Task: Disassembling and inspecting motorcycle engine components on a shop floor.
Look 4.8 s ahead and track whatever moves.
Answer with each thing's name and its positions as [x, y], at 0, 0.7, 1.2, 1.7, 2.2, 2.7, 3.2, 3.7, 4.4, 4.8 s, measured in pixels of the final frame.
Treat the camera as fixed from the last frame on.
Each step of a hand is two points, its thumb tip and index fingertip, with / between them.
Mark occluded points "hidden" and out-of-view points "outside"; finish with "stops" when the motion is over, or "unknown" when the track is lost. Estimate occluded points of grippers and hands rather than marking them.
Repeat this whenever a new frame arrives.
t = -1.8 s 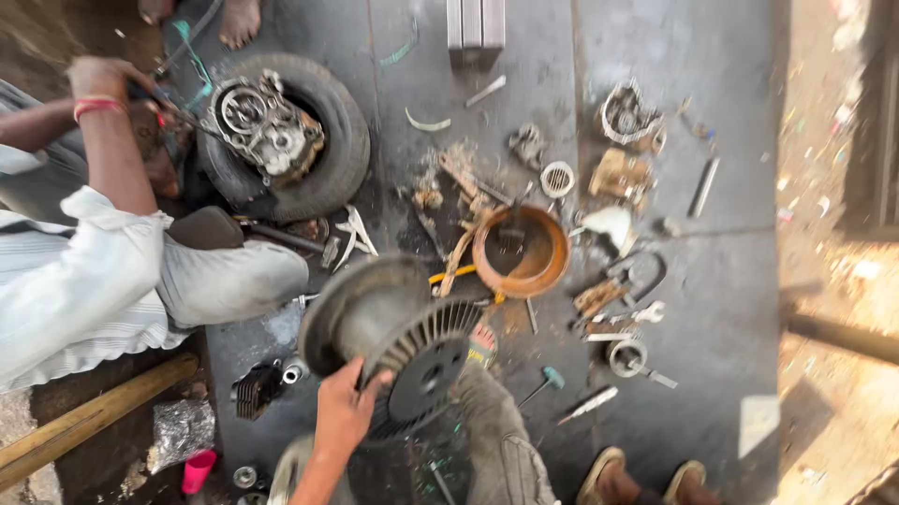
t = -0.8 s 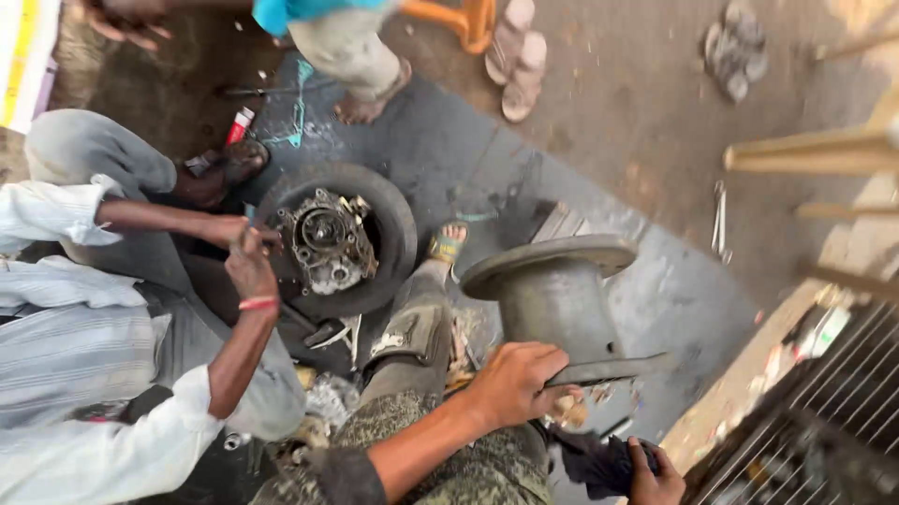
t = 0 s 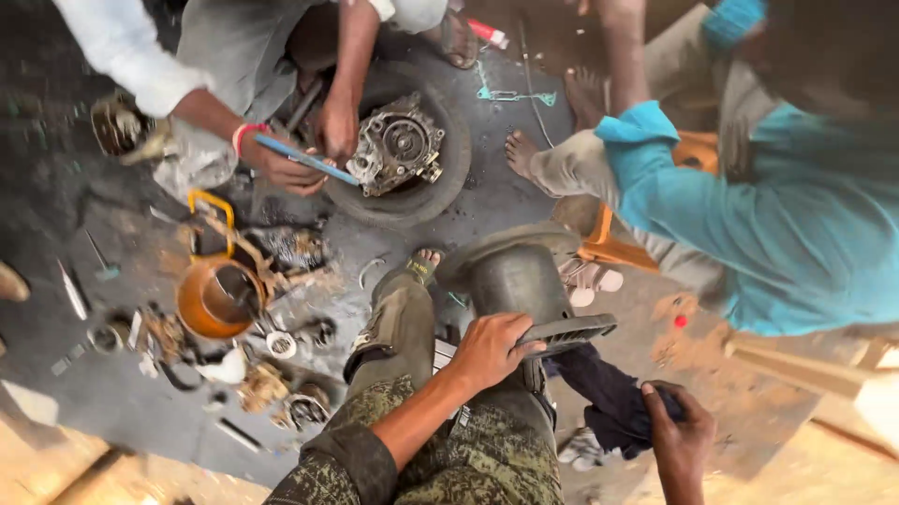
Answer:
gray plastic spool: [525, 289] [509, 253] [499, 262] [516, 291] [517, 288] [489, 278] [502, 263] [482, 255] [469, 261] [469, 261]
dark cloth rag: [612, 401] [648, 290] [605, 203] [526, 90] [466, 75] [491, 65] [514, 64] [467, 69] [507, 76] [494, 69]
left hand: [549, 345]/[521, 330] [536, 291]/[531, 275] [509, 290]/[508, 275] [513, 290]/[516, 274] [515, 268]/[516, 247] [484, 235]/[479, 210] [510, 268]/[500, 259] [509, 265]/[509, 259] [484, 226]/[480, 213] [319, 120]/[307, 106]
right hand: [646, 386]/[649, 383] [678, 288]/[682, 281] [620, 166]/[626, 162] [507, 76]/[507, 63] [429, 64]/[424, 24] [464, 49]/[442, 42] [479, 48]/[466, 44] [477, 69]/[461, 70] [476, 57]/[443, 62] [477, 47]/[463, 40]

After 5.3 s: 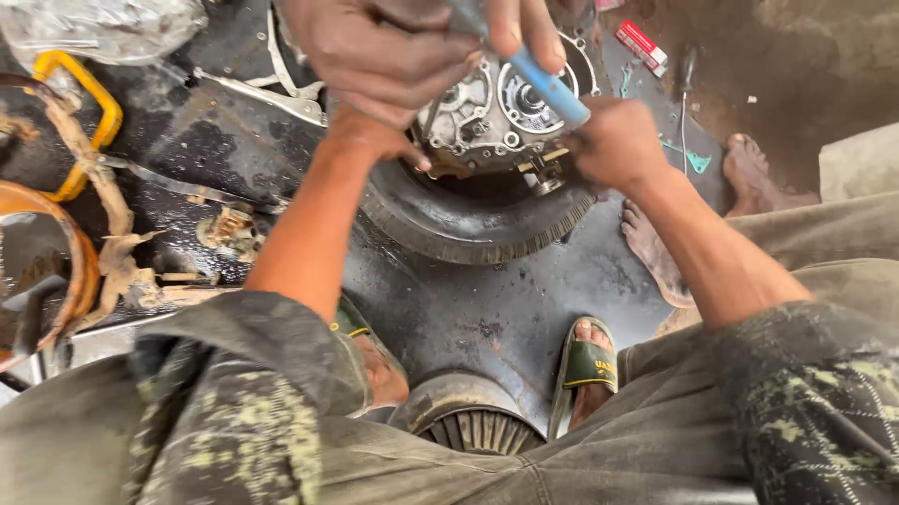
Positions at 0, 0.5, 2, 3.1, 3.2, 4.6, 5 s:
dark cloth rag: [583, 168] [595, 173] [604, 165] [605, 176] [604, 179] [601, 175] [583, 172]
left hand: [425, 170]/[401, 119] [437, 181]/[421, 78] [414, 172]/[407, 55] [419, 176]/[406, 116] [423, 178]/[413, 124] [426, 162]/[410, 142] [429, 161]/[398, 142]
right hand: [571, 142]/[570, 128] [566, 132]/[600, 93] [576, 99]/[587, 101] [577, 101]/[589, 101] [578, 101]/[589, 101] [576, 95]/[584, 101] [599, 124]/[603, 111]

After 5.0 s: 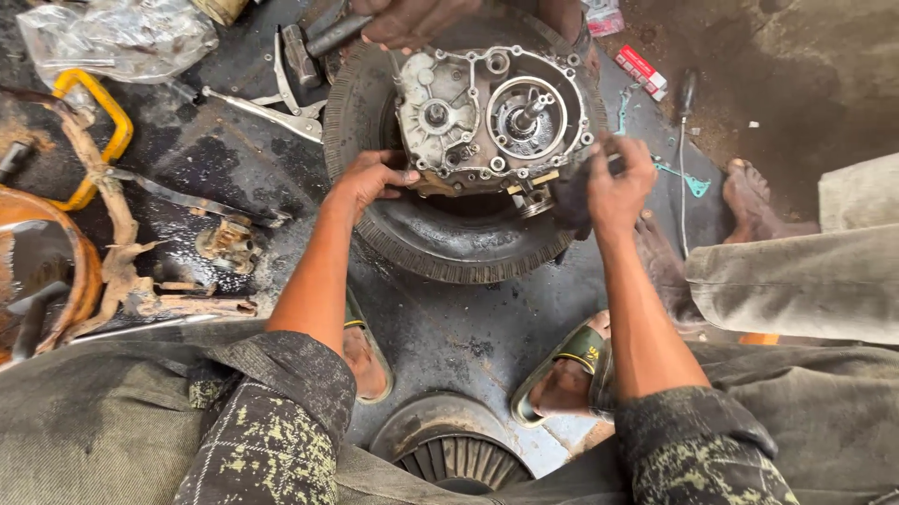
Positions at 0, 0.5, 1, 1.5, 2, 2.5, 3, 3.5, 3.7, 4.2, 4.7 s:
dark cloth rag: [576, 196] [567, 221] [583, 203] [577, 204] [569, 179] [569, 192] [559, 202] [560, 213] [560, 212] [593, 199] [592, 198]
left hand: [418, 177]/[387, 154] [414, 170]/[401, 149] [411, 168]/[401, 149] [409, 168]/[402, 148] [404, 168]/[393, 149] [514, 180]/[513, 157] [540, 166]/[535, 157] [544, 164]/[533, 164] [541, 167]/[528, 164] [547, 238]/[535, 229] [463, 211]/[394, 150]
right hand: [594, 148]/[599, 135] [539, 170]/[538, 160] [559, 164]/[543, 160] [556, 165]/[543, 160] [564, 141]/[573, 144] [590, 143]/[593, 161] [565, 160]/[565, 175] [567, 170]/[566, 182] [575, 167]/[574, 181] [680, 155]/[646, 163] [636, 149]/[637, 153]

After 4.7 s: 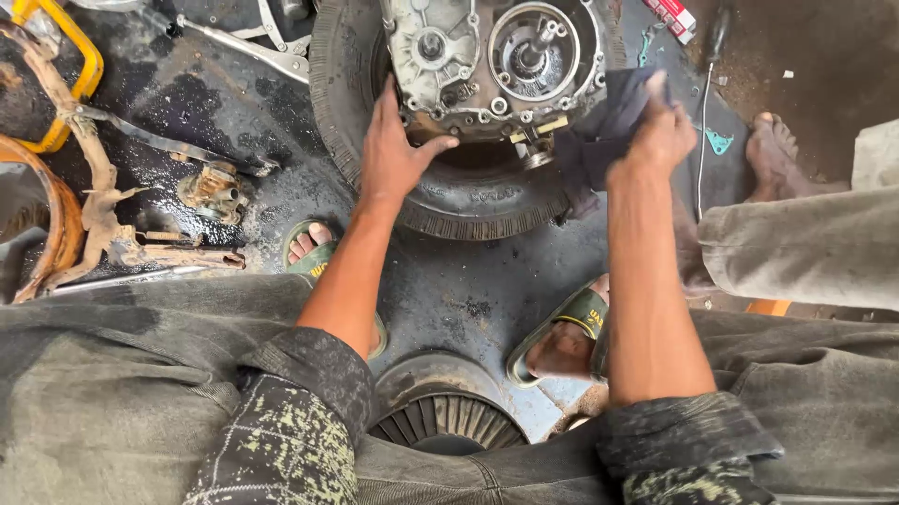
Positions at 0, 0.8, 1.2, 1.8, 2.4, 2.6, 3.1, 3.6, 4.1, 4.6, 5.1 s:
dark cloth rag: [604, 137] [619, 40] [618, 38] [628, 59] [630, 67] [595, 111] [587, 124] [580, 133] [572, 112] [517, 137] [510, 183]
left hand: [458, 146]/[383, 72] [462, 152]/[386, 89] [461, 146]/[380, 88] [458, 145]/[382, 91] [459, 146]/[383, 93] [459, 144]/[383, 93] [456, 140]/[380, 95] [456, 142]/[381, 92] [453, 137]/[378, 93] [451, 139]/[380, 95] [452, 137]/[383, 87]
right hand: [659, 80]/[660, 85] [609, 4]/[627, 16] [606, 6]/[628, 12] [642, 28]/[638, 38] [648, 40]/[642, 45] [661, 63]/[645, 65] [612, 70]/[618, 60] [602, 74]/[615, 76] [552, 88]/[559, 74] [513, 114]/[511, 102] [560, 100]/[576, 102]

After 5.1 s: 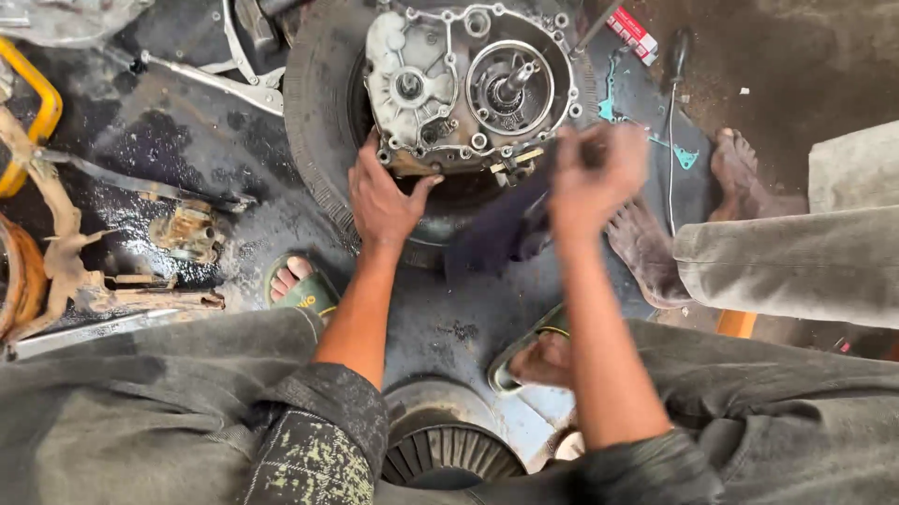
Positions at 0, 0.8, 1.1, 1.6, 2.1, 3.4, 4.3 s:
dark cloth rag: [508, 224] [449, 224] [507, 222] [435, 223] [452, 214] [445, 231] [456, 216]
left hand: [443, 176]/[371, 130] [439, 175]/[364, 129] [434, 175]/[363, 129] [422, 173]/[364, 132] [438, 182]/[371, 136] [434, 178]/[372, 134] [424, 180]/[374, 138]
right hand: [552, 143]/[569, 145] [460, 150]/[458, 139] [442, 153]/[436, 139] [325, 215]/[323, 198] [416, 126]/[432, 113] [432, 177]/[414, 158] [431, 127]/[431, 130]

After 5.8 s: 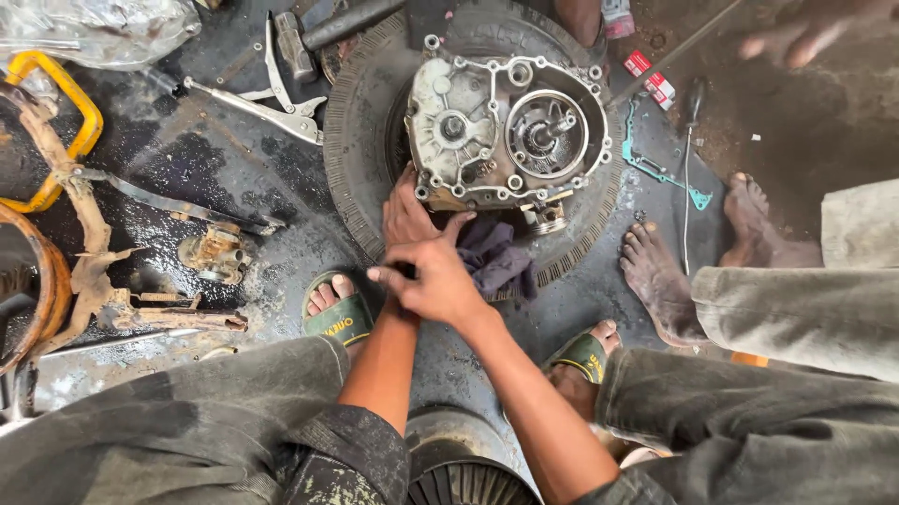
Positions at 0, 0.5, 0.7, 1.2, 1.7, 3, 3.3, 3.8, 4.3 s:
dark cloth rag: [492, 258] [461, 275] stops
right hand: [382, 281]/[386, 273] [454, 216]/[469, 170] [445, 214]/[471, 178] [454, 197]/[469, 190] [465, 191]/[479, 173] [493, 205]/[478, 178] [482, 215]/[485, 186] [495, 213]/[489, 194] [484, 213]/[477, 184]

